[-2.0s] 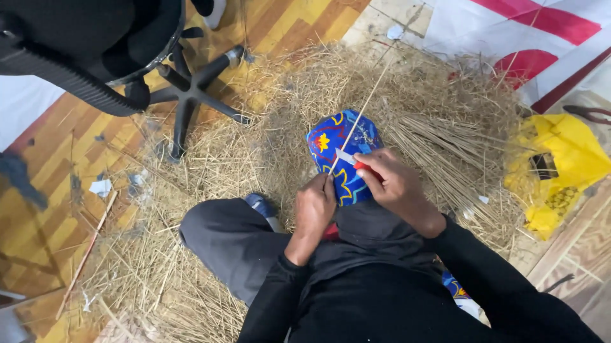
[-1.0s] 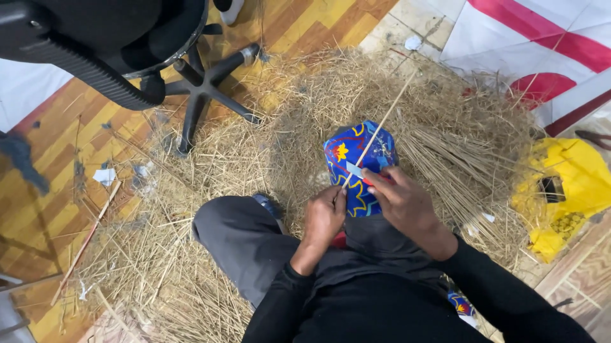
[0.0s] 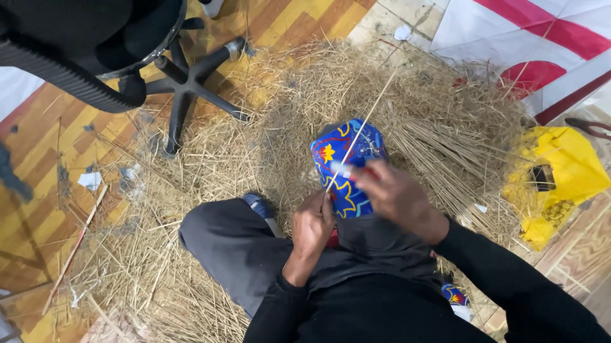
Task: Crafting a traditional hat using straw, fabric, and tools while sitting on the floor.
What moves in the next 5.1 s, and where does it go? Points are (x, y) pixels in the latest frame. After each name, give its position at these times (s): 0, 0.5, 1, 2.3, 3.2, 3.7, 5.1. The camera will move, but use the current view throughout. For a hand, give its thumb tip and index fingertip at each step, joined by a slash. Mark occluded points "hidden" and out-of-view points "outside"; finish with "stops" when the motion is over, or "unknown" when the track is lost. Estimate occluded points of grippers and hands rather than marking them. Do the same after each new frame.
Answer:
thin bamboo strip: (336, 174) (335, 179) (335, 185) (327, 190) (353, 178) (348, 171) (342, 178)
red-handled utility knife: (355, 175) (363, 165) (351, 182) (423, 94) (383, 154) (362, 179) (364, 180)
left hand: (331, 194)/(333, 193) (330, 200)/(330, 197) (330, 201)/(331, 201) (316, 215)/(317, 206) (344, 203)/(348, 201) (342, 191)/(343, 188) (336, 195)/(334, 194)
right hand: (364, 184)/(355, 178) (368, 172)/(364, 166) (358, 189)/(346, 182) (431, 97)/(426, 86) (360, 161)/(362, 163) (365, 187)/(359, 181) (363, 183)/(361, 180)

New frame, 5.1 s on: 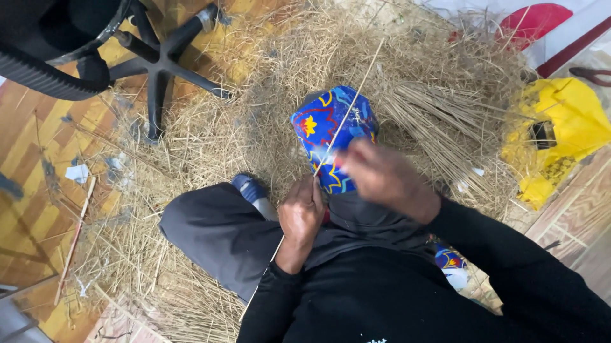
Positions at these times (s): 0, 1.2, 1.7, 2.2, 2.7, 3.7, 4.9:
red-handled utility knife: (345, 160) (361, 134) (371, 111) (351, 143) (347, 150) (343, 153) (344, 157)
right hand: (343, 164)/(341, 161) (363, 141)/(358, 128) (379, 115)/(378, 109) (356, 150)/(346, 139) (350, 156)/(341, 142) (342, 160)/(337, 149) (347, 164)/(337, 151)

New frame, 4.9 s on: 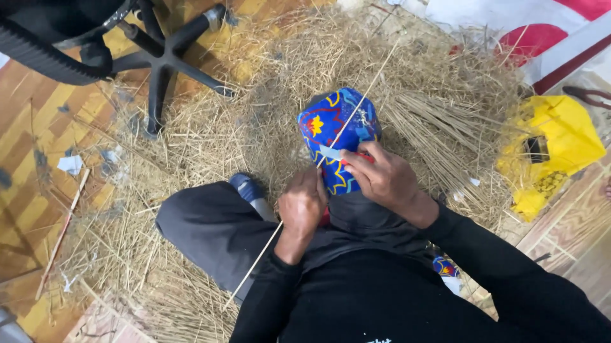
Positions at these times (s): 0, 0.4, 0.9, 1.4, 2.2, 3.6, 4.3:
thin bamboo strip: (324, 157) (316, 169) (319, 164) (316, 170) (316, 166) (320, 161) (318, 165)
red-handled utility knife: (346, 159) (345, 157) (357, 136) (360, 124) (368, 128) (354, 136) (433, 50)
left hand: (321, 170)/(318, 170) (309, 188)/(308, 186) (312, 181)/(311, 180) (307, 187)/(305, 185) (308, 186)/(312, 186) (315, 178)/(313, 176) (308, 187)/(307, 181)
right hand: (349, 166)/(338, 153) (343, 165)/(336, 152) (360, 141)/(354, 130) (367, 128)/(358, 117) (372, 136)/(366, 122) (360, 144)/(352, 133) (437, 55)/(437, 43)

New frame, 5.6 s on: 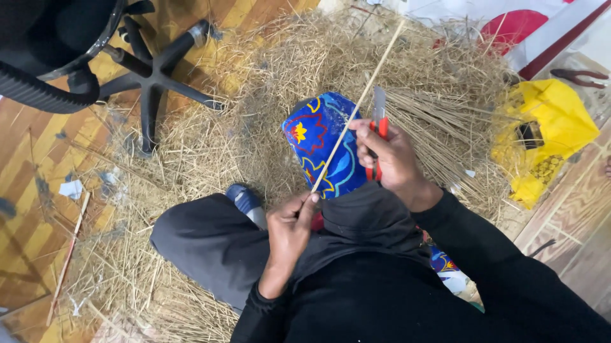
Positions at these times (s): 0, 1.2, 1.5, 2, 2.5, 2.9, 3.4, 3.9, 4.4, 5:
thin bamboo strip: (325, 170) (315, 168) (314, 169) (312, 171) (312, 172) (310, 173) (311, 174) (315, 176) (320, 178) (315, 180)
red-handled utility knife: (378, 129) (336, 151) (345, 136) (344, 131) (341, 140) (339, 136) (355, 115) (373, 118) (369, 120) (361, 122)
left hand: (315, 191)/(317, 209) (309, 189)/(316, 195) (309, 190)/(314, 195) (304, 194)/(310, 199) (304, 195)/(311, 199) (303, 195)/(311, 199) (304, 197)/(311, 199) (302, 201)/(312, 209) (308, 210)/(312, 211) (305, 208)/(310, 211)
right hand: (360, 129)/(352, 125) (341, 156)/(331, 148) (352, 142)/(341, 132) (353, 139)/(345, 135) (348, 145)/(339, 141) (345, 143)/(332, 133) (363, 122)/(356, 118) (357, 124)/(349, 117) (347, 124)/(345, 122) (338, 127)/(343, 117)

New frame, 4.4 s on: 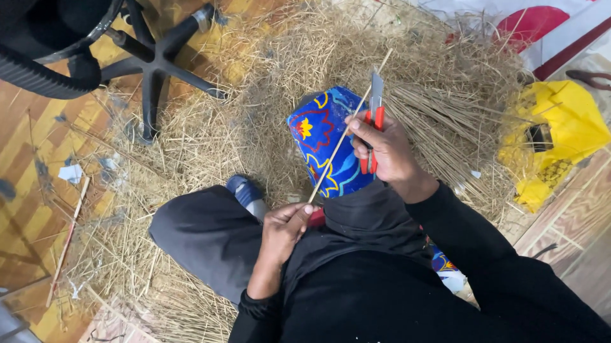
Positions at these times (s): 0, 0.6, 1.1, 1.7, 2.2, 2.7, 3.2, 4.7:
thin bamboo strip: (323, 176) (317, 178) (314, 179) (312, 179) (312, 159) (316, 152) (316, 153) (312, 158)
red-handled utility knife: (374, 119) (367, 121) (343, 155) (345, 142) (360, 133) (336, 153) (347, 127) (335, 143)
left hand: (309, 209)/(313, 210) (307, 207)/(311, 210) (303, 206)/(308, 206) (303, 208)/(308, 209) (301, 183)/(312, 187) (310, 172)/(318, 180) (310, 178)/(318, 184) (303, 180)/(311, 193)
right hand: (352, 122)/(350, 120) (343, 126)/(348, 115) (350, 161)/(338, 153) (354, 147)/(344, 141) (361, 138)/(355, 124) (345, 159)/(330, 149) (353, 133)/(343, 126) (345, 149)/(335, 145)

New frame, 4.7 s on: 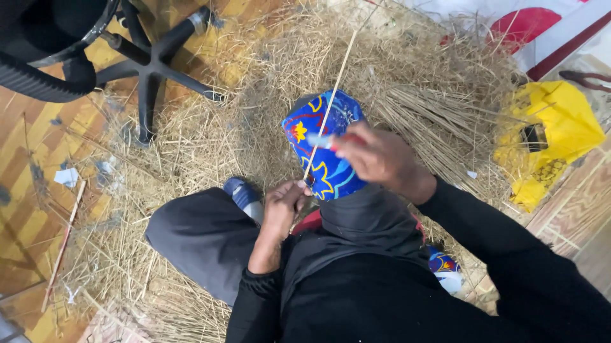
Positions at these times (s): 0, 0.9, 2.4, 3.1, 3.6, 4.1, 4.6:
red-handled utility knife: (334, 145) (367, 125) (329, 159) (357, 103) (379, 110) (331, 168) (330, 167)
left hand: (302, 182)/(310, 195) (299, 185)/(310, 190) (308, 180)/(313, 181) (308, 185)/(313, 184) (305, 189)/(315, 193) stops
right hand: (344, 151)/(334, 147) (368, 130)/(363, 118) (334, 168)/(329, 164) (363, 108)/(365, 108) (378, 115)/(376, 101) (337, 176)/(327, 169) (337, 176)/(328, 171)

